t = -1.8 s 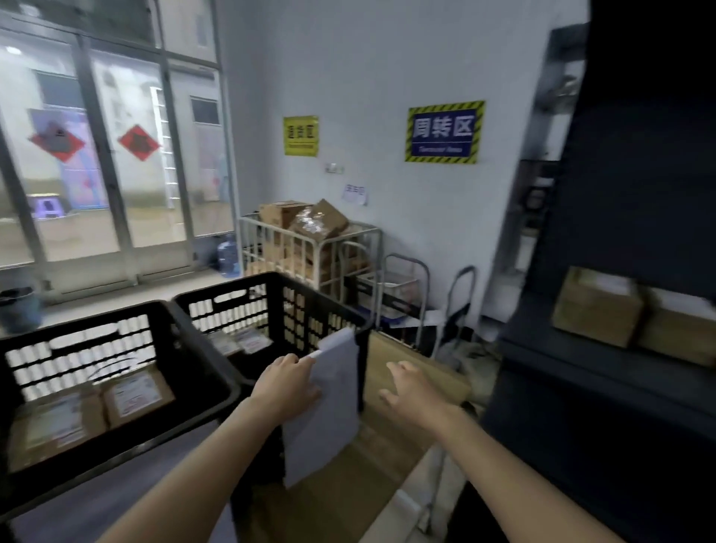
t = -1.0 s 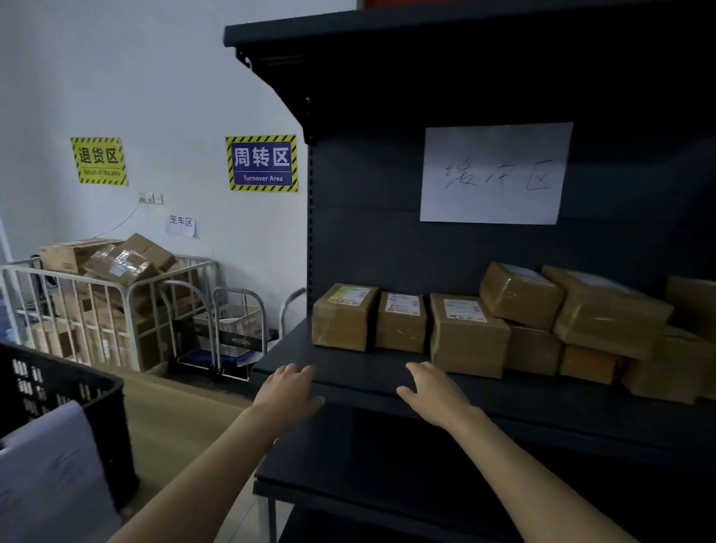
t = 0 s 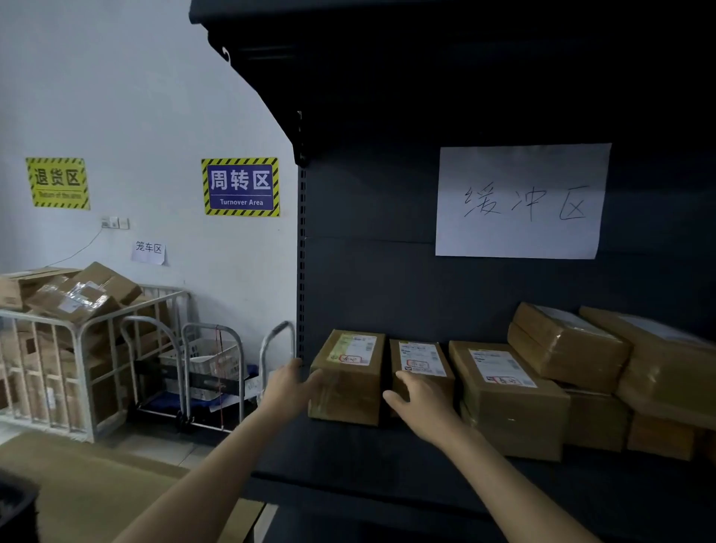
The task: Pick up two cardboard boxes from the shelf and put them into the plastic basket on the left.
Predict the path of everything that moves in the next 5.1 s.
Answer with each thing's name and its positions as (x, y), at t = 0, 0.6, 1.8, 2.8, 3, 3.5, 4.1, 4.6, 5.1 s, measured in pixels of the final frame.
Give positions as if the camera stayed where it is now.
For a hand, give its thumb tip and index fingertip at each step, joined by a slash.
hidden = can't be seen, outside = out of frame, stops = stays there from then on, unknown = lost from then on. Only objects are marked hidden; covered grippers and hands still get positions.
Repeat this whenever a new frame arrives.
medium cardboard box with yellowish tape: (348, 376) (341, 364) (324, 363) stops
small cardboard box with white label: (422, 369) (422, 369) (422, 369) (417, 372) (414, 373) (414, 380) (414, 397) (400, 384) (394, 376)
left hand: (324, 368)/(302, 359) (317, 372)/(324, 365) (310, 436)/(295, 395) (414, 392)/(389, 365) (411, 382)/(394, 375) (395, 417)/(384, 404) (382, 444)/(369, 410) (342, 435)/(327, 407) (305, 412)/(286, 382)
right hand: (384, 388)/(397, 365) (360, 384)/(367, 376) (371, 424)/(380, 383) (422, 386)/(457, 364) (423, 381)/(448, 370) (427, 428)/(445, 397) (427, 445)/(440, 415) (410, 427)/(421, 409) (402, 416)/(413, 400)

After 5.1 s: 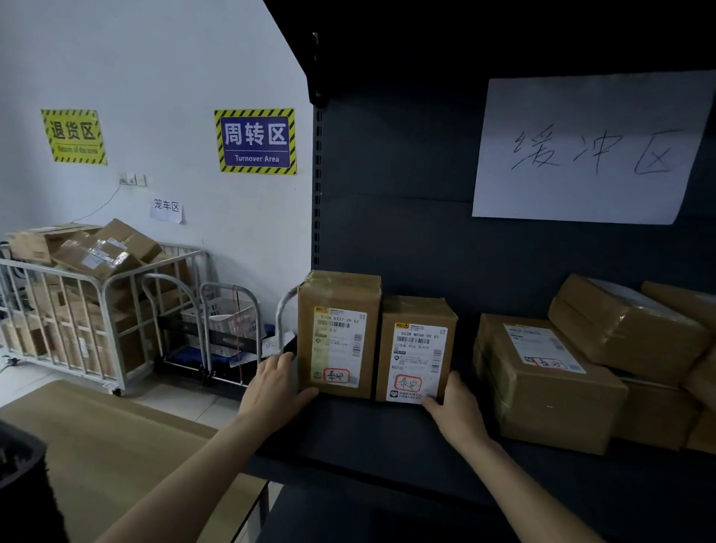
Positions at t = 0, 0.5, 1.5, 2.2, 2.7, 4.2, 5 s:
medium cardboard box with yellowish tape: (339, 334) (339, 332) (342, 330) (185, 388) outside hidden hidden
small cardboard box with white label: (415, 349) (412, 346) (435, 343) (318, 375) (81, 435) hidden outside
left hand: (317, 385)/(297, 352) (318, 384)/(306, 350) (327, 396)/(306, 357) (165, 489)/(136, 441) outside unknown
right hand: (423, 395)/(435, 377) (415, 396)/(428, 363) (440, 405)/(455, 356) (336, 446)/(341, 410) outside/(97, 461) unknown

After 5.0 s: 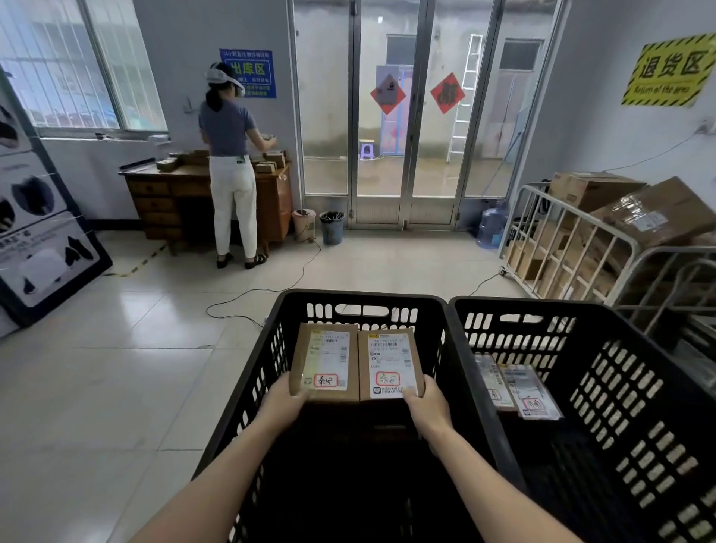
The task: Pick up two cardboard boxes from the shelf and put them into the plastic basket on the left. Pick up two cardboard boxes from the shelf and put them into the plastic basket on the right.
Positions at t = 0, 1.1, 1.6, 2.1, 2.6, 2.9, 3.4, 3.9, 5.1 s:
left hand: (310, 393)/(304, 377) (322, 387)/(313, 333) (319, 388)/(318, 333) (331, 389)/(320, 333) (336, 417)/(324, 361) (334, 441)/(325, 378) (354, 535)/(346, 443) outside unknown
right hand: (407, 387)/(409, 376) (381, 384)/(388, 347) (387, 381)/(385, 348) (376, 394)/(384, 346) (394, 421)/(404, 374) (401, 447)/(416, 397) outside/(469, 488) outside unknown

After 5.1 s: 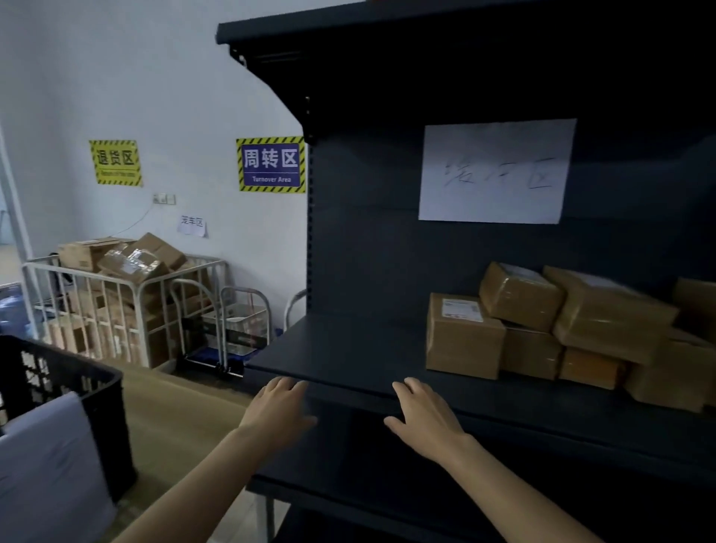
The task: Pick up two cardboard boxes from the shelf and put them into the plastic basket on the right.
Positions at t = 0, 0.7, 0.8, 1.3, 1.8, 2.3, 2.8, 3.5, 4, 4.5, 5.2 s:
small cardboard box with green-edged label: (521, 294) (521, 294) (521, 294) (521, 294) (522, 292) (536, 291) (495, 277) (382, 292) (373, 321) stops
left hand: (317, 413)/(309, 375) (448, 363)/(438, 336) (458, 349)/(449, 323) (483, 297)/(471, 275) (512, 264)/(497, 289) (533, 267)/(511, 282) (476, 273)/(465, 279) (368, 327)/(363, 292) (361, 355)/(342, 316) (401, 373)/(385, 342) (559, 327)/(542, 300)
right hand: (382, 412)/(391, 376) (528, 387)/(538, 356) (531, 377)/(544, 347) (545, 292)/(565, 266) (558, 284)/(572, 260) (563, 295)/(573, 274) (520, 275)/(524, 269) (402, 321)/(399, 303) (391, 351)/(397, 325) (439, 340)/(440, 308) (644, 335)/(663, 307)

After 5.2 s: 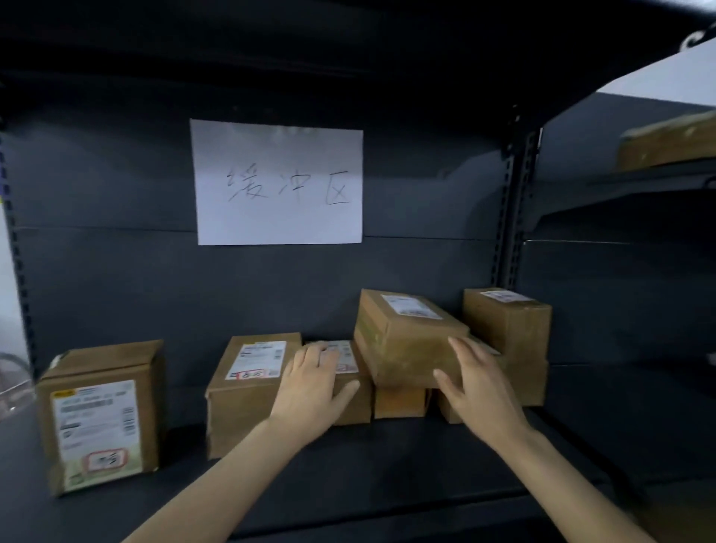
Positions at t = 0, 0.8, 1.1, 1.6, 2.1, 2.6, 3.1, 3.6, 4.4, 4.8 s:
small cardboard box with green-edged label: (103, 414) (103, 414) (103, 414) (103, 414) (103, 414) (103, 414) (103, 414) (103, 414) (91, 400) (3, 394)
large flat cardboard box: (409, 337) (402, 316) (398, 298) (357, 284) (125, 300) outside (3, 418) outside outside outside
left hand: (357, 372)/(341, 338) (386, 350)/(382, 321) (380, 357)/(375, 316) (337, 353)/(322, 307) (53, 431)/(43, 356) outside outside outside outside outside
right hand: (434, 367)/(448, 331) (441, 341)/(441, 328) (430, 351)/(436, 325) (393, 344)/(400, 317) (169, 384)/(185, 336) outside outside/(28, 447) (78, 494)/(127, 429) (107, 450)/(140, 386) (32, 442)/(60, 381)

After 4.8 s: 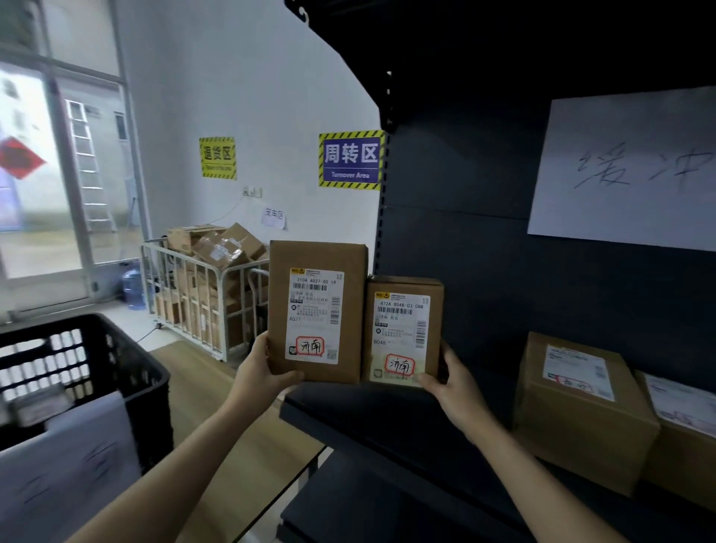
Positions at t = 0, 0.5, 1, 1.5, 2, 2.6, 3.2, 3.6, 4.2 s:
small cardboard box with green-edged label: (403, 331) (278, 323) (123, 319) (3, 316) (53, 323) (89, 371) (93, 415) (83, 429) (81, 430)
large flat cardboard box: (317, 312) (171, 311) outside outside outside outside (5, 433) (2, 463) (1, 461)
left hand: (301, 377)/(286, 337) (152, 396)/(127, 349) outside outside outside outside outside outside outside
right hand: (415, 374)/(427, 333) (293, 361)/(295, 326) (143, 354)/(155, 317) (27, 348)/(50, 311) (68, 345)/(89, 319) (104, 393)/(116, 377) (106, 429)/(110, 427) (105, 448)/(99, 444) (103, 445)/(105, 434)

